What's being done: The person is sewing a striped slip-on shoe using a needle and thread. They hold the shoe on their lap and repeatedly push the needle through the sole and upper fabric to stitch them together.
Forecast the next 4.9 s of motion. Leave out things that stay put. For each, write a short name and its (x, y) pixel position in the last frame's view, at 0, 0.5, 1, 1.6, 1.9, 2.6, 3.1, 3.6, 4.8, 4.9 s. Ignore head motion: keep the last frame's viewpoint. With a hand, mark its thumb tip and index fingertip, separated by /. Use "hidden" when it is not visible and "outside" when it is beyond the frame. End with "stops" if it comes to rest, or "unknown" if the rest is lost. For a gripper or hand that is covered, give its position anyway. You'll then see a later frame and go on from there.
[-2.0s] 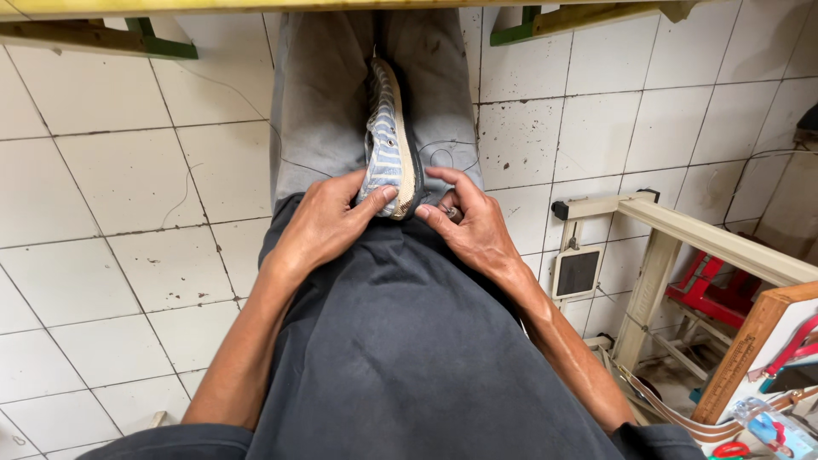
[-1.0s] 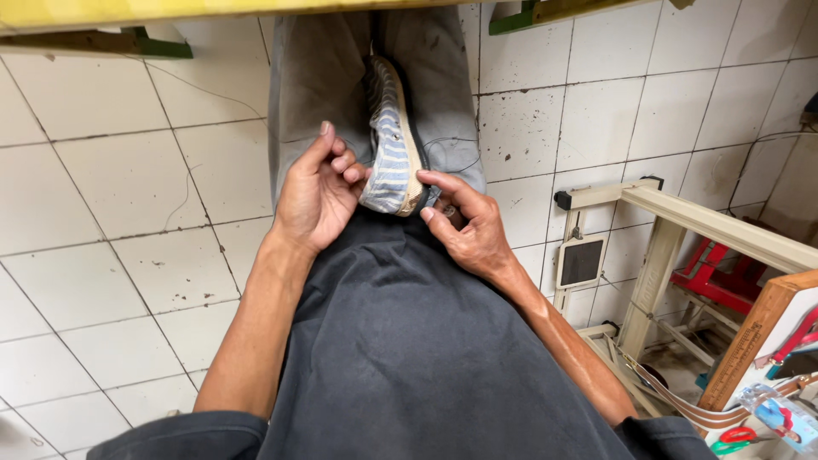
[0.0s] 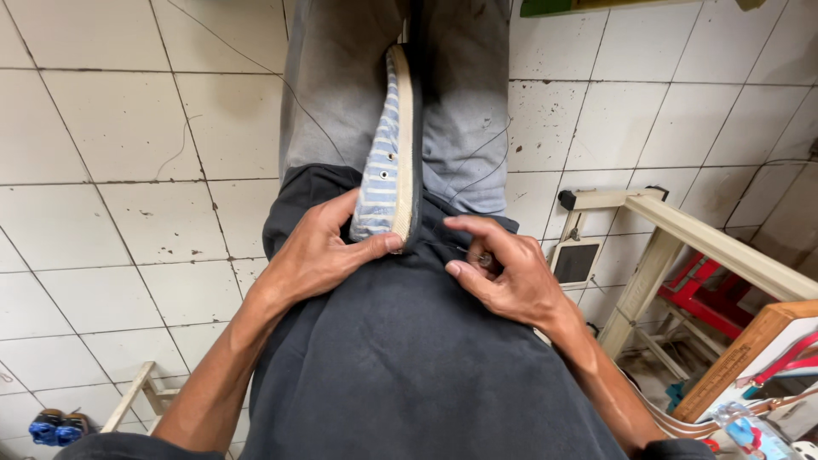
blue and white striped shoe: (392, 156) (411, 153) (402, 151) (390, 146) (394, 147) (384, 144) (393, 143) (394, 136) (380, 138) (382, 138)
stitching awl with brown handle: (483, 258) (477, 222) (463, 219) (449, 213) (452, 213) (437, 189) (444, 216) (439, 204) (448, 210) (452, 210)
left hand: (406, 245)/(399, 223) (418, 246)/(415, 236) (407, 242)/(408, 237) (398, 238)/(398, 231) (396, 233)/(397, 228) (392, 234)/(394, 219) (394, 229)/(397, 216) (391, 222)/(398, 204) (362, 214)/(356, 199) (370, 215)/(361, 203)
right hand: (457, 270)/(454, 233) (445, 244)/(448, 231) (425, 242)/(433, 235) (418, 239)/(423, 229) (424, 243)/(424, 229) (409, 221)/(416, 210) (418, 251)/(421, 233) (404, 239)/(415, 222) (434, 216)/(425, 220) (438, 214)/(425, 217)

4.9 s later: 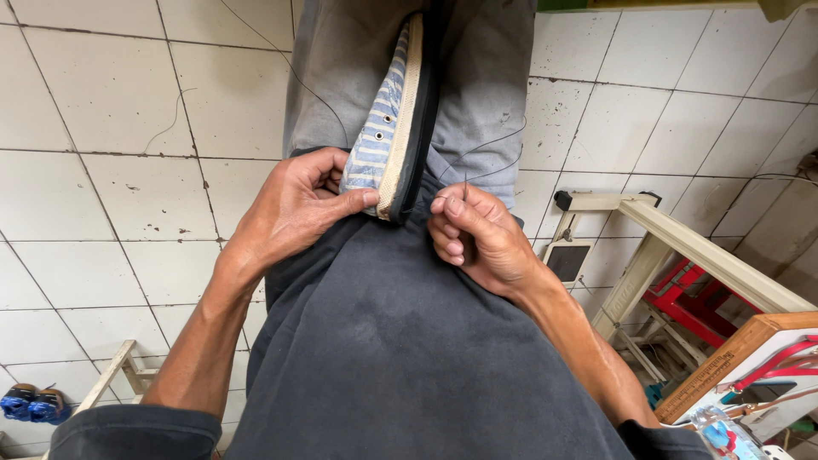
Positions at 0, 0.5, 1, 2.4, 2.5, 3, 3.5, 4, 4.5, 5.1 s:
blue and white striped shoe: (399, 124) (398, 126) (400, 126) (413, 124) (412, 123) (387, 123) (386, 114) stops
stitching awl with brown handle: (464, 204) (470, 197) (476, 189) (463, 208) (457, 204) (449, 187) (428, 184) (618, 177) hidden hidden
thin black thread: (493, 143) (493, 143) (493, 143) (493, 143) (493, 143) (410, 182) (378, 173) (502, 171) (409, 180) (403, 181)
left hand: (381, 204)/(372, 191) (389, 206)/(375, 196) (391, 205)/(376, 196) (403, 192)/(390, 194) (401, 191)/(388, 192) (305, 131)/(321, 142) (232, 104)/(248, 112) (257, 143)/(235, 121) (330, 176)/(325, 174) (255, 92)/(287, 128)
right hand: (449, 207)/(435, 209) (462, 205)/(450, 182) (449, 215)/(453, 216) (463, 222)/(487, 234) (468, 210)/(489, 221) (413, 191)/(412, 189) (394, 175)/(391, 170) (595, 170)/(602, 164) (438, 178)/(422, 175) (408, 161)/(415, 154)

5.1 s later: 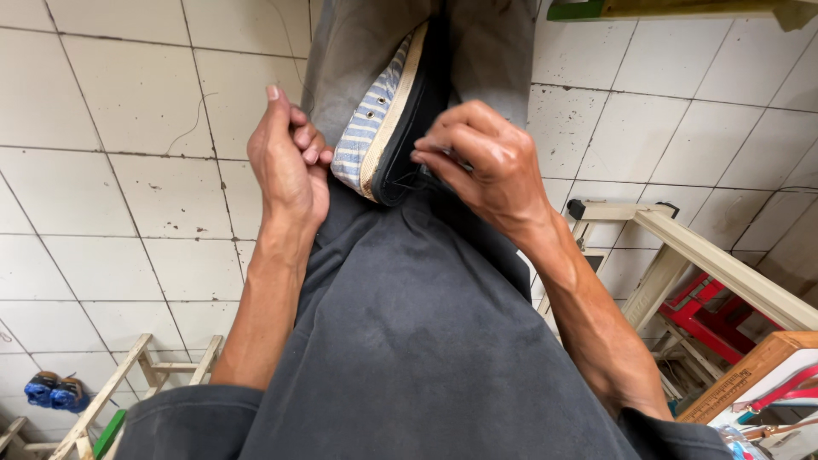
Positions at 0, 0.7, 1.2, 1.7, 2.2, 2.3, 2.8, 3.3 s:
blue and white striped shoe: (394, 120) (384, 111) (387, 111) (398, 125) (413, 131) (410, 133) stops
stitching awl with brown handle: hidden (400, 132) (375, 150) (421, 171) (480, 189) (475, 191) (455, 201) (435, 211)
thin black thread: (406, 183) (487, 145) (486, 151) (512, 158) stops
left hand: (270, 96)/(298, 131) (263, 47)/(275, 90) (286, 73)/(288, 106) (263, 131)/(221, 118) (408, 237)/(412, 182) (409, 240)/(413, 192) (388, 219)/(402, 179) (388, 218)/(401, 183)
right hand: (412, 164)/(419, 157) (352, 145)/(368, 151) (332, 157)/(345, 162) (377, 184)/(388, 184) (436, 202)/(447, 202) (470, 209)/(481, 210) (515, 226)/(512, 188) (442, 235)/(431, 214)

